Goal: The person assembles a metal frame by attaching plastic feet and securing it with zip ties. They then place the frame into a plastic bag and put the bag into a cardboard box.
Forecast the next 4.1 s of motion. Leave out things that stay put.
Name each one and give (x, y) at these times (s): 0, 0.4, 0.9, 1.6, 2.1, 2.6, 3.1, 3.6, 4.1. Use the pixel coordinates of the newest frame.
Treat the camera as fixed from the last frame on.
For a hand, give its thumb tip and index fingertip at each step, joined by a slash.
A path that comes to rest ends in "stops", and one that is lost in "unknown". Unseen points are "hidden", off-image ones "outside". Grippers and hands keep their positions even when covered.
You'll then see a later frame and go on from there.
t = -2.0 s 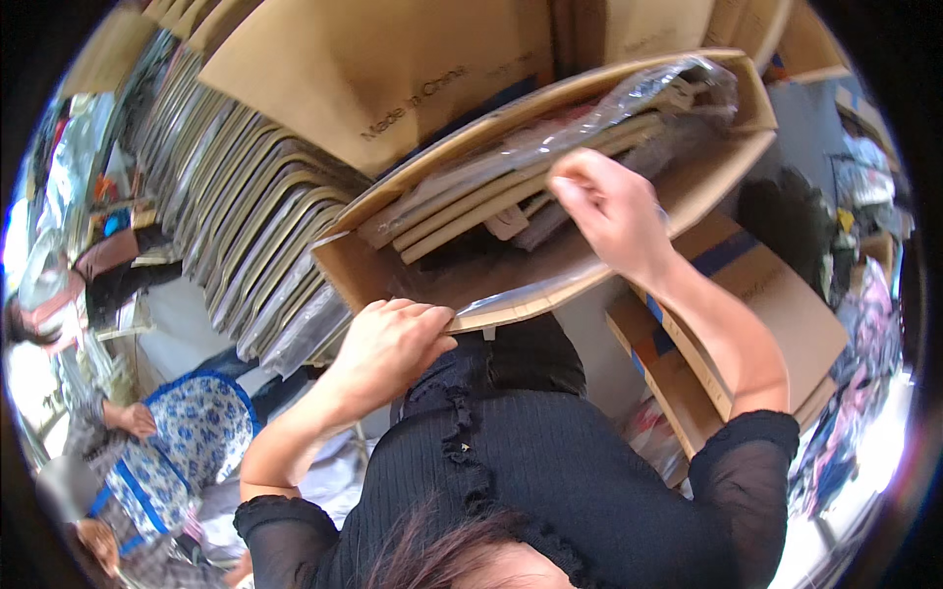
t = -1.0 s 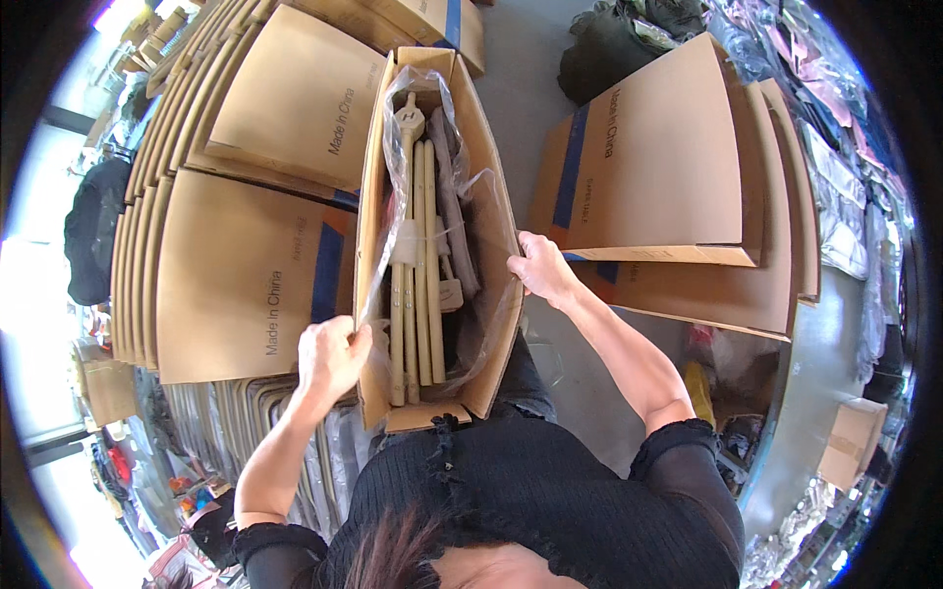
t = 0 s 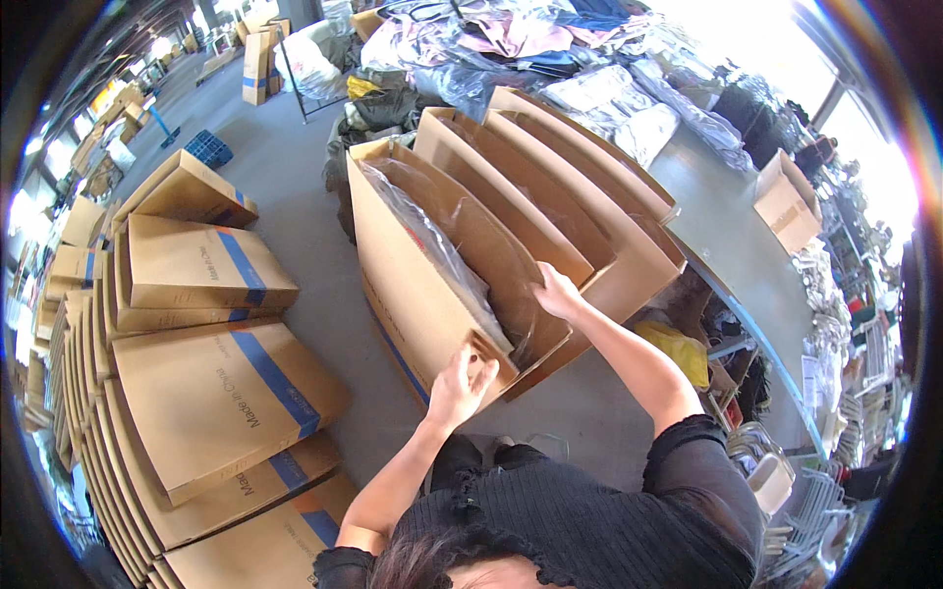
left hand: (494, 364)/(471, 345) (438, 453)/(435, 451) (379, 569)/(386, 572) outside outside outside (199, 560)/(193, 556) (533, 357)/(548, 316) (532, 282)/(521, 273)
right hand: (530, 284)/(537, 263) (532, 448)/(508, 452) outside (261, 556)/(267, 560) (211, 547)/(215, 551) (221, 548)/(225, 552) (257, 529)/(265, 531) (508, 515)/(504, 511) (565, 488)/(558, 488)

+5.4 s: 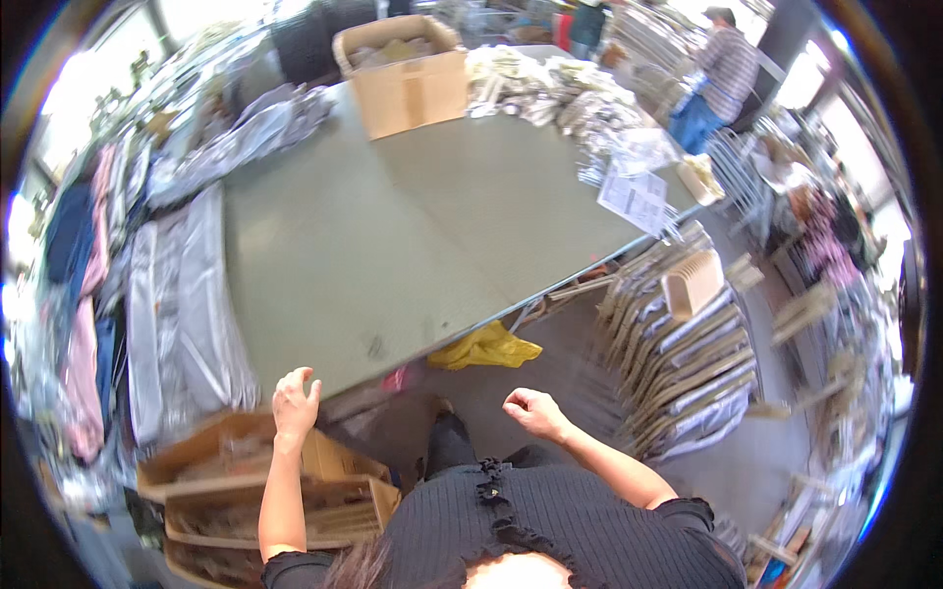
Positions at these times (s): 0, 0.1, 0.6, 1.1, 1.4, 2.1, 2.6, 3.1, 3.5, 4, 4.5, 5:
metal leg frame with narrow gray fabric strip: hidden hidden (751, 349) (751, 349) (751, 349) (751, 349) (751, 349) (754, 357) (784, 333) (846, 333) (785, 287) (595, 354)
left hand: (316, 383)/(308, 372) (337, 358)/(316, 328) (380, 355)/(349, 306) (478, 339)/(486, 316) (509, 332)/(520, 309) (623, 403)/(616, 401) (699, 422)/(694, 420) (714, 481)/(707, 487) (726, 486)/(718, 490) (814, 427)/(812, 395) (772, 429)/(778, 416) (657, 497)/(653, 501)
right hand: (507, 406)/(508, 405) (524, 388)/(525, 388) (565, 362)/(565, 366) (622, 402)/(617, 404) (645, 510)/(638, 514) (771, 455)/(767, 458) (781, 434)/(779, 436) (774, 411)/(773, 413) (824, 342)/(821, 356) (892, 361)/(886, 373) (893, 371)/(882, 387) (800, 324)/(792, 348)

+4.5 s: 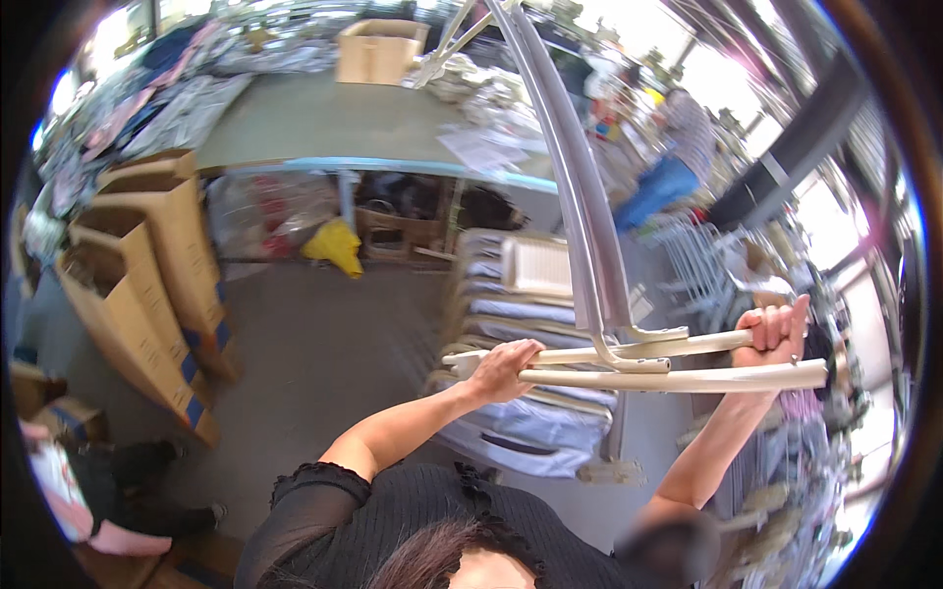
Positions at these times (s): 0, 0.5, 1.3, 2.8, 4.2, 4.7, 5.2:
metal leg frame with narrow gray fabric strip: (575, 191) (340, 177) (332, 146) (333, 124) stops
folded metal rail frame with gray fabric: (523, 434) (523, 434) (523, 434) (523, 434) (523, 434) (521, 435) (471, 496)
left hand: (532, 378)/(540, 353) (297, 283)/(291, 281) (275, 208)/(280, 203) (192, 151)/(188, 152) (398, 240)/(408, 242) (407, 232)/(418, 233) (447, 282)/(461, 284)
right hand: (807, 299)/(785, 337) (526, 166)/(502, 181) (416, 212)/(407, 214) (311, 166)/(314, 171) (473, 392)/(476, 403) (515, 413)/(532, 434) (470, 497)/(478, 520)

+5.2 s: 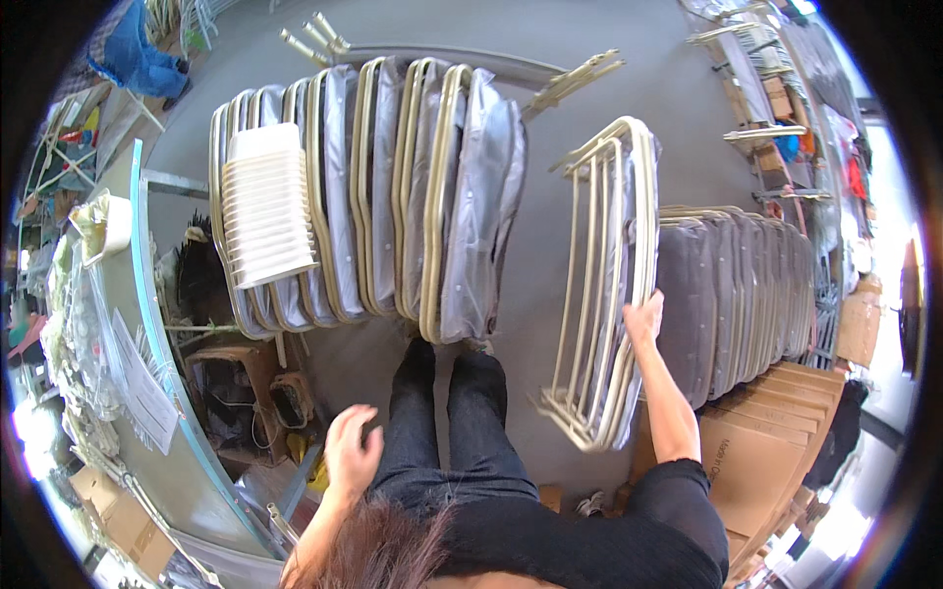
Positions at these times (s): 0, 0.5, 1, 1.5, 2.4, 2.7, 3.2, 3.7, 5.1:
folded metal rail frame with gray fabric: (611, 287) (657, 414) (487, 520) hidden outside outside outside outside outside
left hand: (378, 433)/(374, 414) (660, 413)/(686, 389) outside outside outside outside outside outside outside
right hand: (629, 305)/(652, 292) (715, 453)/(735, 409) (540, 412)/(535, 390) outside/(173, 574) (216, 576)/(213, 572) (158, 587)/(156, 575) (196, 587)/(193, 576) (240, 558)/(242, 553) (178, 576)/(183, 575)

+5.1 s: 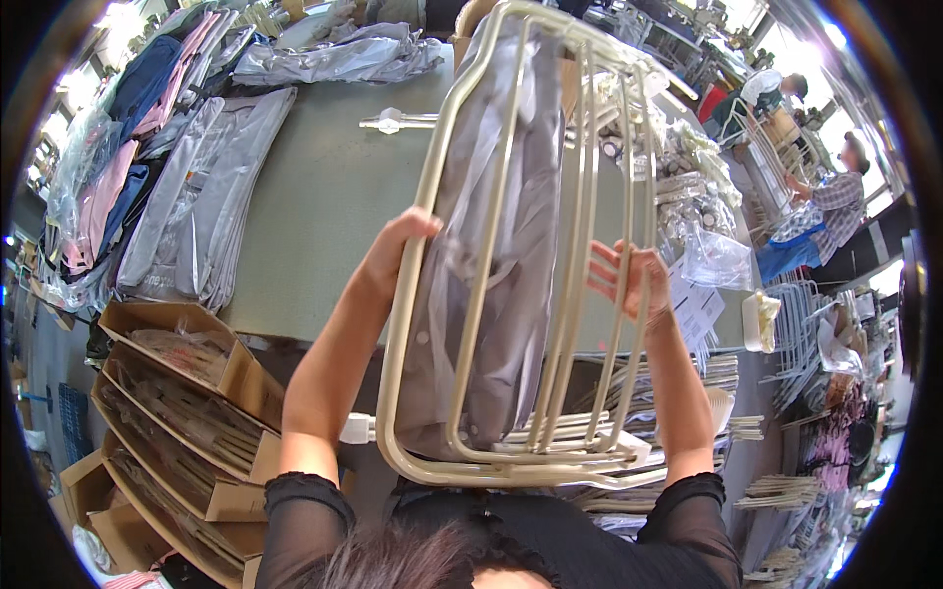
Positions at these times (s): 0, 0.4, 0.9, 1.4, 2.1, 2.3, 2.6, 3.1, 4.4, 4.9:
folded metal rail frame with gray fabric: (516, 258) (450, 266) stops
printed instruction sheet: (693, 306) (693, 306) (693, 306) (693, 306) (692, 301) (688, 309) (699, 279) (612, 312) (587, 315) (505, 330)
left hand: (425, 225)/(455, 237) (377, 274)/(392, 277) (366, 279)/(356, 265) (349, 351)/(331, 330) (448, 404)/(426, 391) (459, 401)/(439, 388) (534, 337)/(525, 327) (590, 299)/(587, 291) (582, 344)/(585, 327) (464, 360)/(463, 365)
right hand: (635, 253)/(616, 246) (521, 266)/(514, 265) (536, 270)/(542, 272) (657, 344)/(661, 348) (680, 331)/(679, 332) (683, 332)/(684, 333) (698, 299)/(698, 301) (624, 345)/(637, 326) (626, 335)/(632, 334) (603, 308)/(591, 287)

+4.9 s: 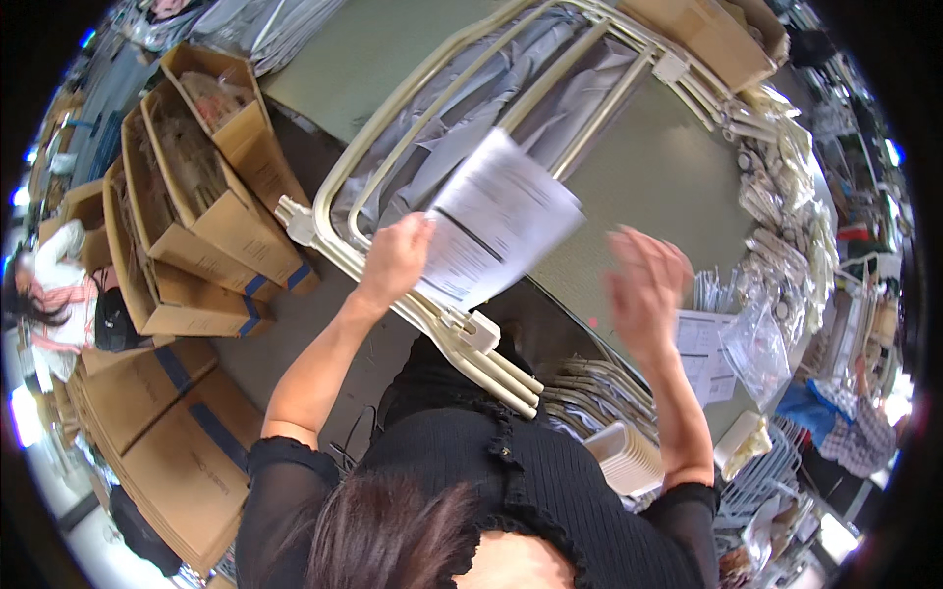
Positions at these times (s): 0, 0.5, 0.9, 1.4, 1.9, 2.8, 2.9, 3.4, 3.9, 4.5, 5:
printed instruction sheet: (494, 218) (485, 213) (464, 206) (481, 226) stops
white foam sleeve: hidden hidden hidden hidden hidden hidden hidden (772, 48) (710, 277) (478, 382) (419, 312)
white foam sleeve: hidden hidden hidden hidden hidden hidden hidden (747, 32) (661, 294) (441, 442) (423, 365)
left hand: (430, 221)/(431, 227) (493, 208)/(509, 189) (484, 212)/(506, 187) (480, 186)/(494, 169) (598, 250)/(600, 214) unknown
right hand: (614, 275)/(615, 240) (436, 273)/(458, 258) (561, 330)/(570, 316) (709, 321)/(742, 315) (749, 294)/(769, 287) (718, 47)/(717, 50) (705, 42)/(704, 46) (759, 73)/(757, 71) (698, 309)/(680, 285) (489, 395)/(496, 362) (426, 331)/(426, 325)

